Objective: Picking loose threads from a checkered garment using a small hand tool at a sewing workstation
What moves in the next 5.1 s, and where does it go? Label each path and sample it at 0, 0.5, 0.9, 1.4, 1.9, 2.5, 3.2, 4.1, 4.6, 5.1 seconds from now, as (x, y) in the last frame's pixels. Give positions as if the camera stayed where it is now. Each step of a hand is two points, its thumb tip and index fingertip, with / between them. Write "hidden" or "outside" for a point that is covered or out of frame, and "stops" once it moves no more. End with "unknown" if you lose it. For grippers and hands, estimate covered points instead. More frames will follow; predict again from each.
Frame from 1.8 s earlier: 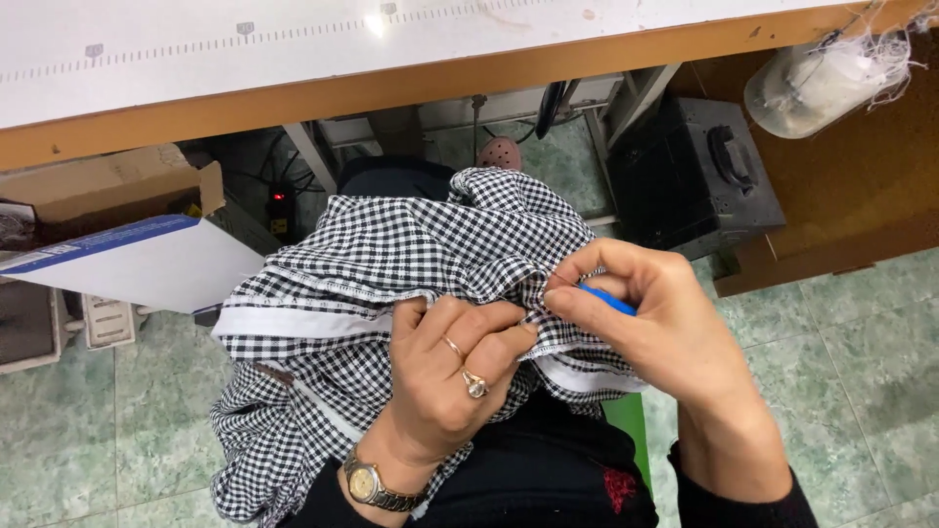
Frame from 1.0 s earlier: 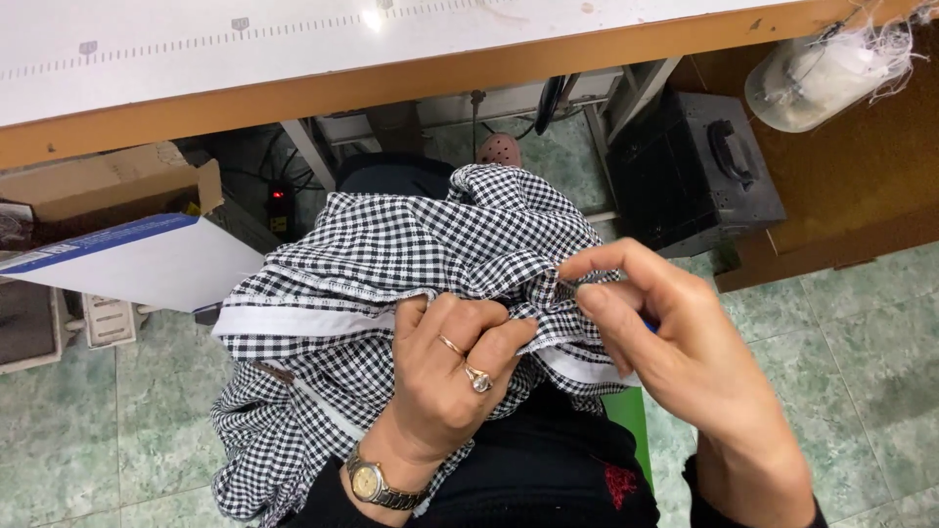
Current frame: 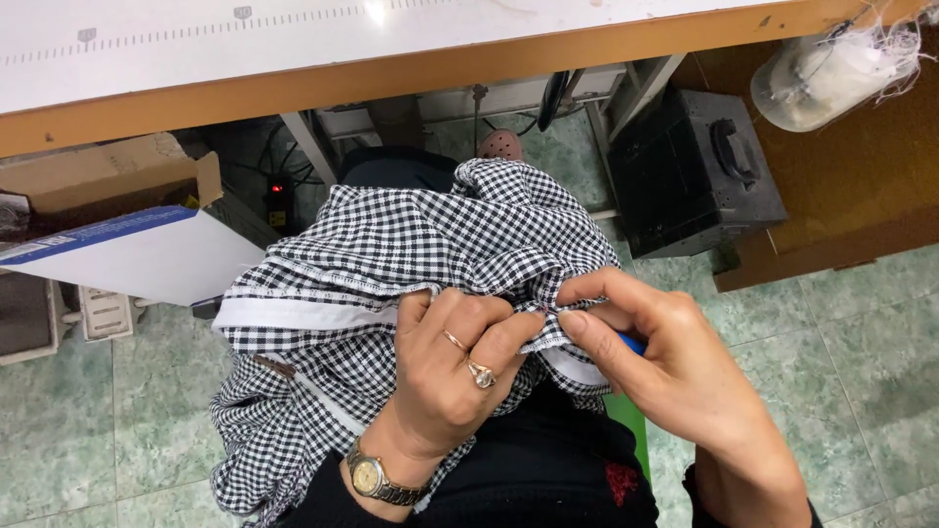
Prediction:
black-and-white checkered garment: (405, 282) (409, 284) (408, 284) (413, 284) (411, 285) (409, 282) (407, 283) (409, 285) (435, 292) (434, 287)
blue-handled seam ripper: (627, 340) (612, 320) (600, 304) (622, 294) (655, 350) (645, 345) (635, 342) (599, 307) (659, 284) (643, 285)
left hand: (521, 312)/(538, 318) (523, 322)/(540, 322) (525, 318)/(538, 326) (529, 305)/(546, 320) (528, 310)/(545, 322) (525, 307)/(545, 321) (523, 311)/(545, 324) (534, 325)/(546, 332) (601, 342)/(607, 336) (575, 308)/(587, 320)
right hand: (566, 321)/(558, 313) (526, 280)/(562, 320) (540, 305)/(553, 310) (565, 285)/(575, 296) (592, 329)/(573, 303) (585, 322)/(568, 309) (574, 319)/(568, 315) (534, 297)/(556, 307) (597, 269)/(616, 297) (591, 272)/(600, 291)

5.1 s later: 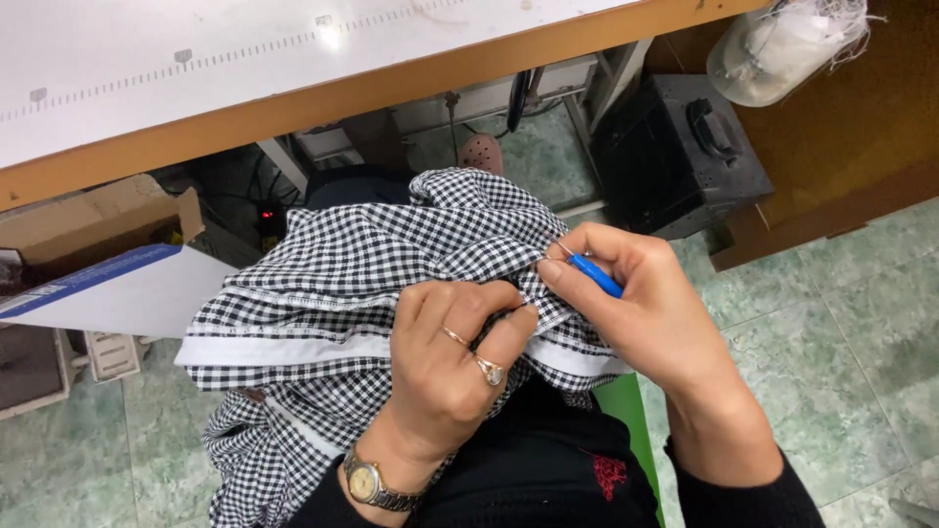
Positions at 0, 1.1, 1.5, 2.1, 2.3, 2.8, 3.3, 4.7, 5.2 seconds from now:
blue-handled seam ripper: (593, 274) (618, 327) (608, 319) (581, 279) (606, 267) (596, 275) (621, 332) hidden (629, 259)
left hand: (518, 304)/(531, 314) (515, 308)/(527, 316) (520, 314)/(527, 321) (521, 329)/(529, 333) (495, 316)/(521, 310) (499, 310)/(514, 313) (501, 315)/(513, 314) (509, 323)/(523, 324) (502, 319)/(516, 329)
right hand: (542, 267)/(552, 284) (553, 311)/(537, 300) (541, 298)/(547, 317) (525, 277)/(538, 296) (543, 258)/(559, 283) (541, 268)/(548, 279) (562, 314)/(544, 290) (516, 272)/(549, 310) (565, 249)/(587, 278)

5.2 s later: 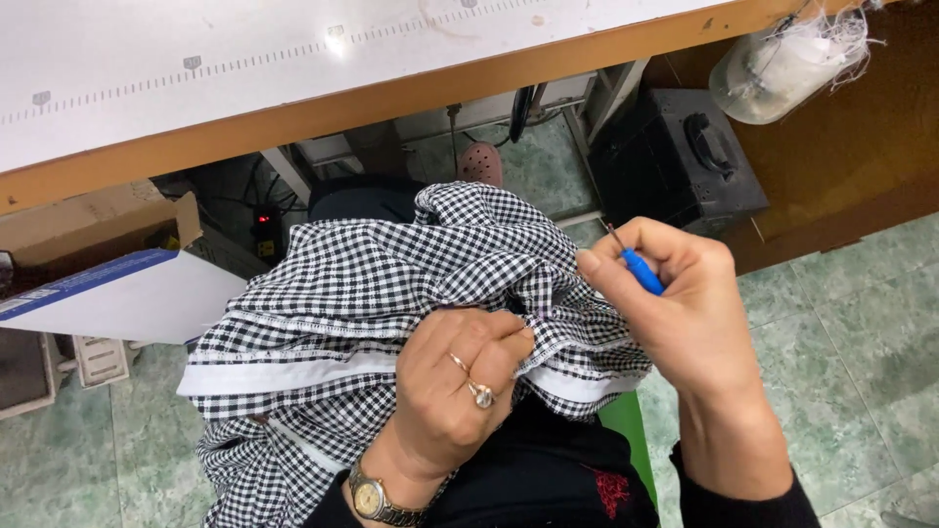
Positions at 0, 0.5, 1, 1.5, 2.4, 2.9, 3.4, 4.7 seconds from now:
blue-handled seam ripper: (640, 270) (641, 344) (631, 343) (623, 338) (608, 285) (588, 292) (632, 345) (606, 339)
right hand: (576, 259)/(598, 287) (582, 325)/(553, 301) (572, 328)/(550, 311) (562, 321)/(549, 320) (548, 278)/(572, 297) (537, 286)/(560, 307) (572, 329)/(551, 307) (543, 319)/(553, 336)

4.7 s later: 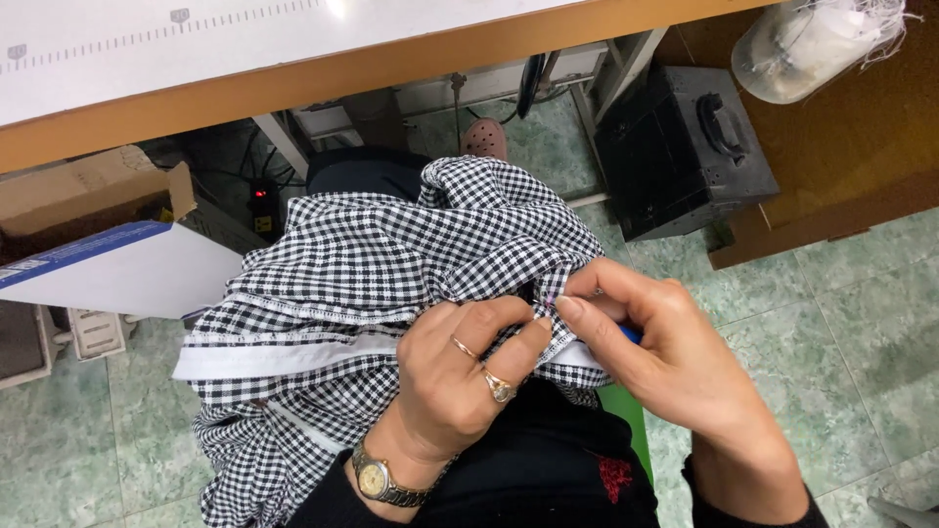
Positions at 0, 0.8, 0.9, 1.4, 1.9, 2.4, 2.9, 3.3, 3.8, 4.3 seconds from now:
blue-handled seam ripper: (627, 331) (638, 277) (639, 277) (658, 319) (648, 339) (625, 327) (596, 294) (683, 265) (658, 342) (643, 338)
right hand: (560, 309)/(570, 327) (576, 265)/(601, 292) (575, 265)/(597, 291) (607, 303)/(582, 283) (584, 322)/(575, 308) (558, 308)/(586, 330) (540, 291)/(558, 303) (620, 255)/(626, 282) (596, 328)/(582, 311) (580, 328)/(576, 319)

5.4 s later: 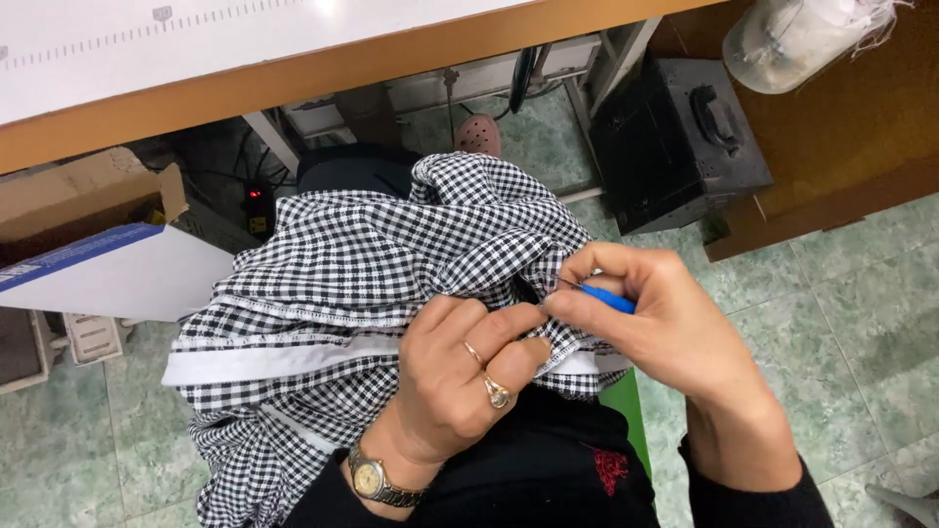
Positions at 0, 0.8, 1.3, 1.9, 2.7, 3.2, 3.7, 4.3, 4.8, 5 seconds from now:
black-and-white checkered garment: (381, 293) (434, 313) (450, 310) (441, 308) (438, 306) (438, 305) (434, 305) (427, 303) stops
blue-handled seam ripper: (606, 299) (689, 295) (736, 345) (707, 358) (691, 360) (682, 351) (659, 315) (670, 315) (694, 355) (693, 354)
left hand: (537, 335)/(538, 347) (579, 322)/(611, 324) (593, 323)/(607, 343) (591, 324)/(604, 342) (596, 320)/(617, 343) (622, 340)/(620, 349) (626, 338)/(615, 355) (596, 324)/(603, 336) stops
right hand: (546, 298)/(567, 311) (627, 288)/(643, 310) (671, 320)/(638, 298) (649, 342)/(627, 321) (638, 339)/(617, 319) (623, 313)/(634, 346) (606, 304)/(613, 318) (616, 302)/(616, 306) (637, 337)/(616, 308) (636, 335)/(617, 307)

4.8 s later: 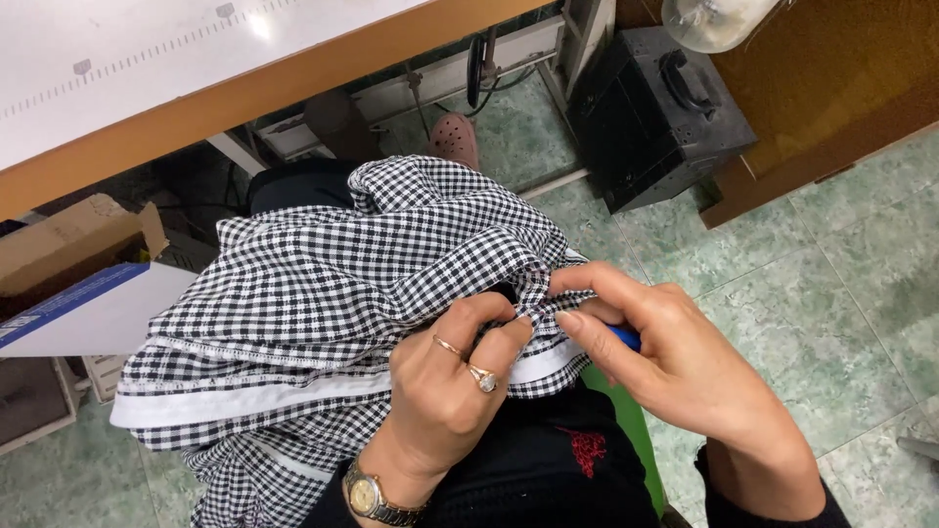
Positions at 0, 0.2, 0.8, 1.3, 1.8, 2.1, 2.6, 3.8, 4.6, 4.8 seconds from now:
blue-handled seam ripper: (621, 334) (621, 333) (608, 330) (604, 331) (580, 323) (575, 306) (612, 269) (615, 327) (609, 325) (597, 321)
left hand: (510, 316)/(522, 324) (506, 315)/(524, 325) (517, 323)/(523, 324) (509, 324)/(525, 323) (510, 329)/(519, 324) (519, 330)/(525, 339) (520, 332)/(533, 336) (497, 309)/(511, 328) stops
right hand: (562, 323)/(546, 296) (563, 321)/(547, 294) (548, 319)/(544, 309) (548, 321)/(542, 315) (516, 293)/(541, 326) (513, 286)/(542, 316) (549, 265)/(576, 293) (556, 315)/(548, 306) (549, 317)/(545, 312) (538, 310)/(549, 320)

